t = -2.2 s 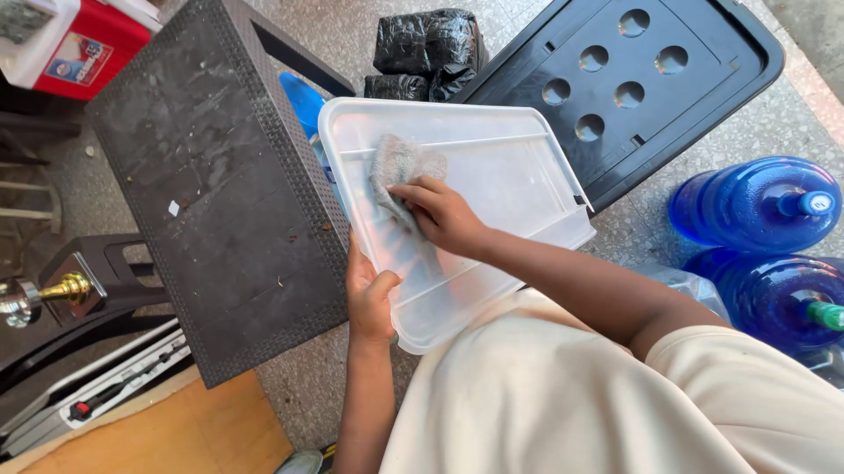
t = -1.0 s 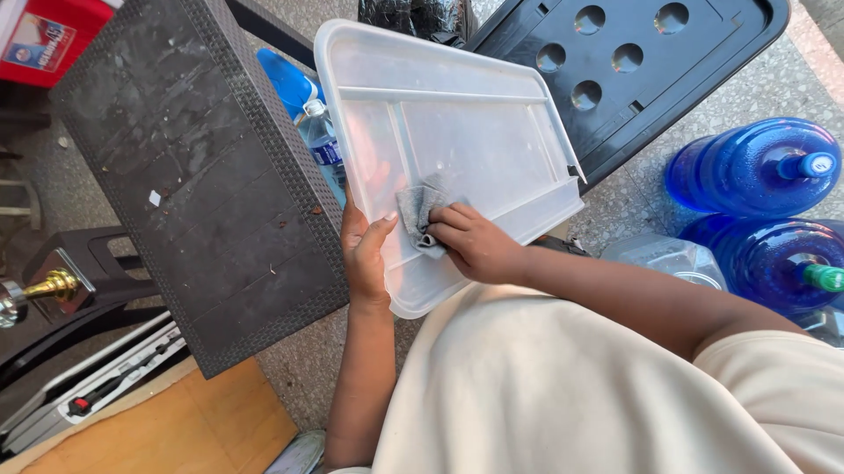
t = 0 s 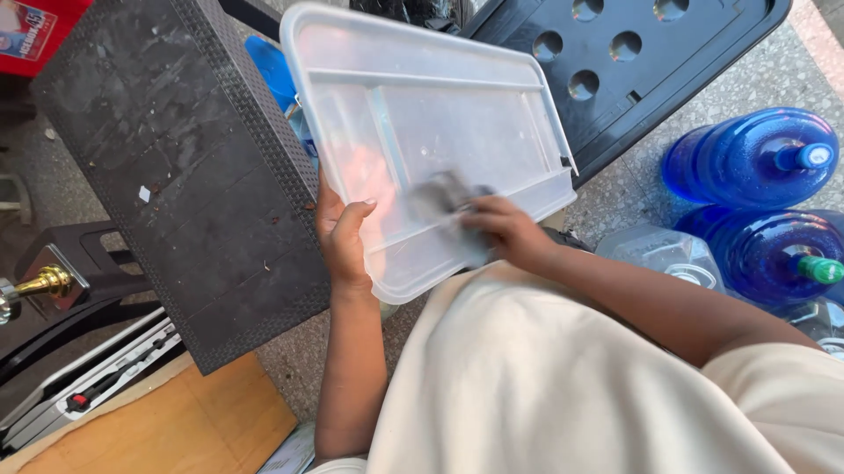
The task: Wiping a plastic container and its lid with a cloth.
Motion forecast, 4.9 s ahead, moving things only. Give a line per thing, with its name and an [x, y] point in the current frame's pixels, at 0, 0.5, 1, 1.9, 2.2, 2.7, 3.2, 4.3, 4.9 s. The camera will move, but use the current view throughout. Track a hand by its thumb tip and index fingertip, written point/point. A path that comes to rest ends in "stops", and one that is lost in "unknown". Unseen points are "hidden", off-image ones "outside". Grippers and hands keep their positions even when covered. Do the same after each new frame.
clear plastic container lid: [429, 142] [435, 155] [443, 148] [452, 136] [447, 152] [428, 157] [329, 150] [74, 320] outside
grey cleaning cloth: [448, 211] [403, 253] [487, 212] [479, 177] [487, 181] [509, 138] [542, 73] outside outside
left hand: [380, 204]/[332, 148] [373, 208]/[327, 143] [384, 208]/[335, 141] [399, 215]/[347, 143] [400, 227]/[346, 154] [380, 238]/[321, 163] [254, 341]/[199, 323] unknown
right hand: [486, 228]/[459, 217] [428, 282]/[416, 276] [483, 244]/[478, 236] [480, 221]/[473, 210] [499, 201]/[493, 194] [539, 197]/[547, 209] [515, 80]/[505, 67] outside outside

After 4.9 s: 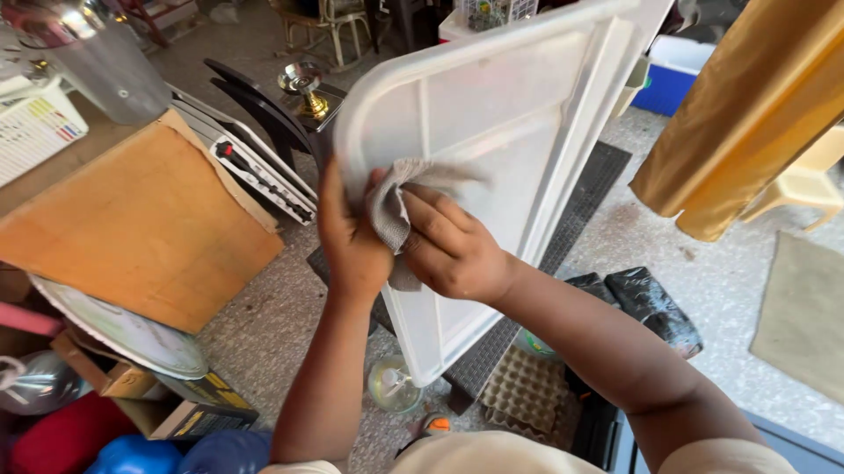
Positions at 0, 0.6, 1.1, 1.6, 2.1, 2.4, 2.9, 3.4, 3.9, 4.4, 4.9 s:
clear plastic container lid: [477, 171] [460, 207] [456, 239] [441, 287] [389, 298] [433, 303] [446, 298] [450, 304] [463, 312] [458, 315] [451, 322]
grey cleaning cloth: [402, 204] [500, 108] [466, 153] [397, 280] [469, 345] [488, 330] [428, 327] [430, 325] [415, 325] [383, 250] [359, 239]
left hand: [390, 178]/[359, 144] [397, 214]/[360, 157] [387, 255]/[359, 206] [338, 297]/[322, 277] [293, 348]/[277, 328] [323, 357]/[318, 363] [333, 364]/[318, 368] [416, 325]/[416, 322] [428, 335]/[429, 320] [424, 274]/[408, 252] [364, 266]/[363, 249]
right hand: [402, 238]/[394, 230] [489, 114]/[489, 108] [451, 187]/[449, 177] [391, 315]/[379, 290] [471, 368]/[457, 360] [465, 354]/[466, 347] [543, 355]/[570, 335] [577, 398]/[583, 393] [588, 411]/[585, 407] [580, 426]/[582, 420] [574, 433]/[575, 426]

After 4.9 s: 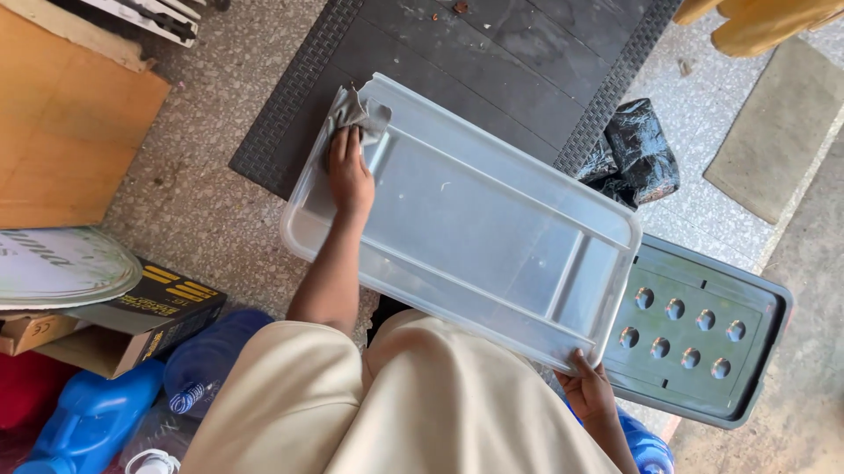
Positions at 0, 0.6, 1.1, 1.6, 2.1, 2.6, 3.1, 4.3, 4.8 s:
clear plastic container lid: [462, 224] [451, 238] [464, 228] [472, 227] [479, 212] [483, 204] [482, 206] [481, 198] [472, 195]
grey cleaning cloth: [356, 116] [351, 90] [437, 149] [412, 149] [390, 117] [376, 114] [329, 163] [321, 185] [397, 209]
left hand: [363, 155]/[362, 130] [381, 125]/[368, 100] [447, 198]/[449, 164] [425, 181]/[418, 156] [399, 164]/[392, 131] [381, 158]/[375, 124] [347, 203]/[322, 182] [352, 213]/[326, 193] [381, 225]/[380, 207]
right hand: [582, 356]/[581, 346] [576, 361]/[572, 353] [583, 358]/[579, 350] [583, 355]/[577, 353] [583, 349]/[578, 342] [575, 348]/[573, 338] [590, 333]/[581, 329] stops

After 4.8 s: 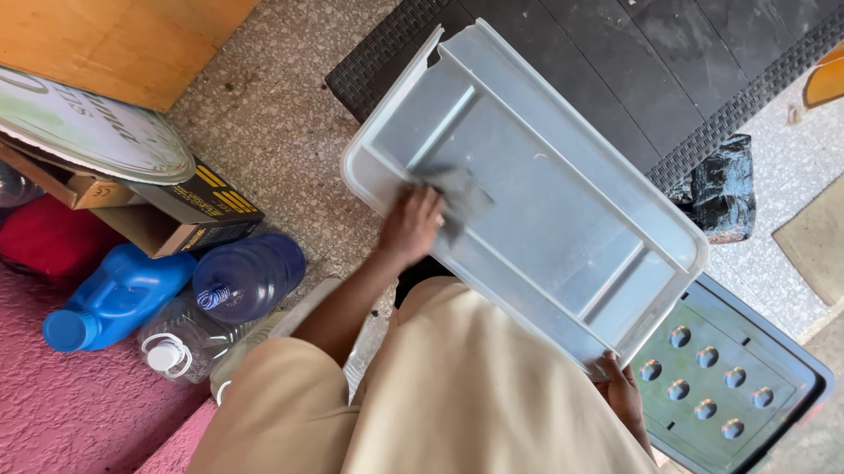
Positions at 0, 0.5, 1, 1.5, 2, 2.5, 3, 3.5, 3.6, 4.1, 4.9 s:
clear plastic container lid: [522, 198] [527, 201] [533, 193] [504, 186] [492, 176] [483, 177] [508, 179] [532, 179] [533, 179] [524, 171] [532, 185]
grey cleaning cloth: [451, 198] [431, 166] [493, 79] [401, 145] [552, 269] [621, 247] [576, 264] [413, 145] [475, 195] [497, 208] [441, 194]
left hand: [431, 211]/[434, 192] [428, 195]/[425, 166] [502, 116]/[500, 84] [413, 180]/[401, 169] [530, 294]/[548, 287] [613, 294]/[620, 275] [555, 298]/[554, 287] [435, 194]/[429, 177] [477, 243]/[472, 226] [478, 251]/[485, 240] [419, 222]/[427, 210]
right hand: [616, 358]/[606, 352] [617, 364]/[609, 357] [611, 364]/[603, 354] [599, 349]/[599, 348] [616, 349]/[595, 341] [637, 341]/[606, 324] [630, 337]/[604, 327] [639, 344]/[617, 331] [641, 343]/[619, 329] [637, 336]/[614, 324] [634, 343]/[614, 331]

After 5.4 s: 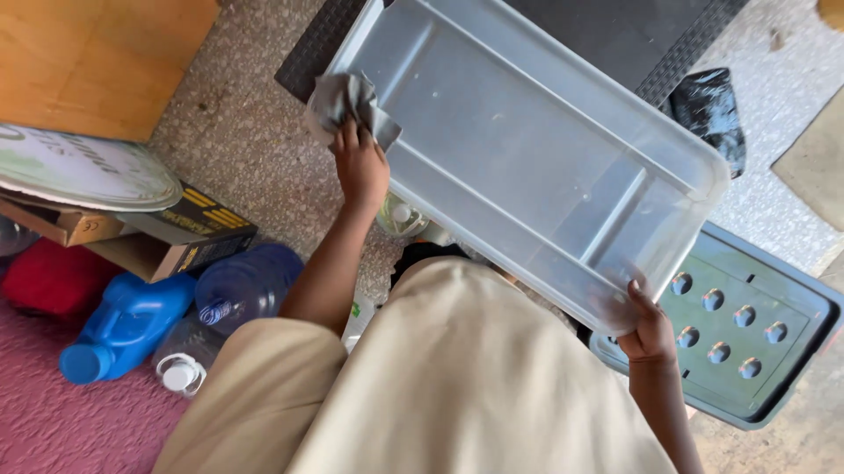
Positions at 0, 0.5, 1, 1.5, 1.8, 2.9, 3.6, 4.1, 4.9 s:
clear plastic container lid: [521, 155] [649, 94] [459, 219] [477, 154] [471, 152] [494, 172] [498, 182] [507, 194] [498, 179]
grey cleaning cloth: [348, 111] [356, 149] [391, 180] [424, 210] [422, 221] [607, 140] [544, 102] [380, 93] [398, 148]
left hand: [374, 141]/[366, 126] [332, 157]/[347, 142] [339, 182]/[351, 172] [386, 202]/[398, 198] [375, 211]/[392, 211] [613, 178]/[628, 144] [540, 116]/[548, 95] [390, 124]/[371, 97] [434, 151]/[405, 127]
right hand: [635, 282]/[625, 263] [736, 309]/[758, 278] [631, 294]/[631, 266] [643, 251]/[622, 236] [602, 275]/[592, 259] [664, 284]/[648, 272] [668, 297]/[651, 283] [676, 302]/[651, 290] [647, 296]/[630, 284]

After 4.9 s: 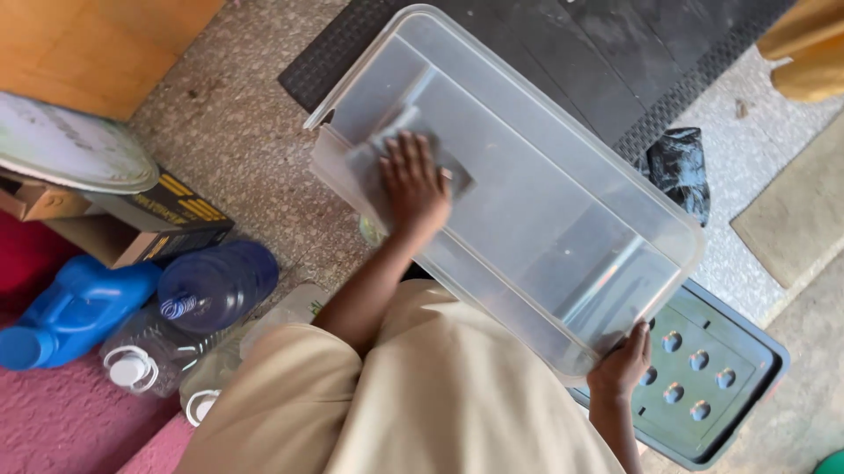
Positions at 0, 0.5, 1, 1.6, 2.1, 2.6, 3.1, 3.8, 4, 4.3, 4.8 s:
clear plastic container lid: [504, 198] [465, 175] [454, 179] [444, 197] [453, 190] [455, 186] [456, 182] [438, 166] [438, 169] [434, 178] [455, 165]
grey cleaning cloth: [406, 158] [313, 137] [381, 228] [467, 286] [512, 235] [519, 178] [545, 293] [557, 145] [604, 187] [578, 233] [524, 288]
left hand: [446, 166]/[415, 136] [347, 142]/[306, 116] [399, 249]/[401, 226] [458, 287]/[466, 281] [508, 260]/[521, 233] [548, 194]/[549, 152] [536, 310]/[566, 279] [569, 170]/[565, 131] [626, 214]/[621, 178] [599, 277]/[607, 243] [514, 323]/[559, 320]
right hand: [648, 329]/[629, 315] [601, 300]/[591, 286] [606, 297]/[601, 283] [610, 316]/[593, 303] [617, 318]/[600, 305] [616, 317]/[588, 292] [614, 305]/[599, 286] [591, 293]/[583, 271] [595, 295]/[585, 271] [609, 291]/[574, 267] [631, 265]/[598, 238]

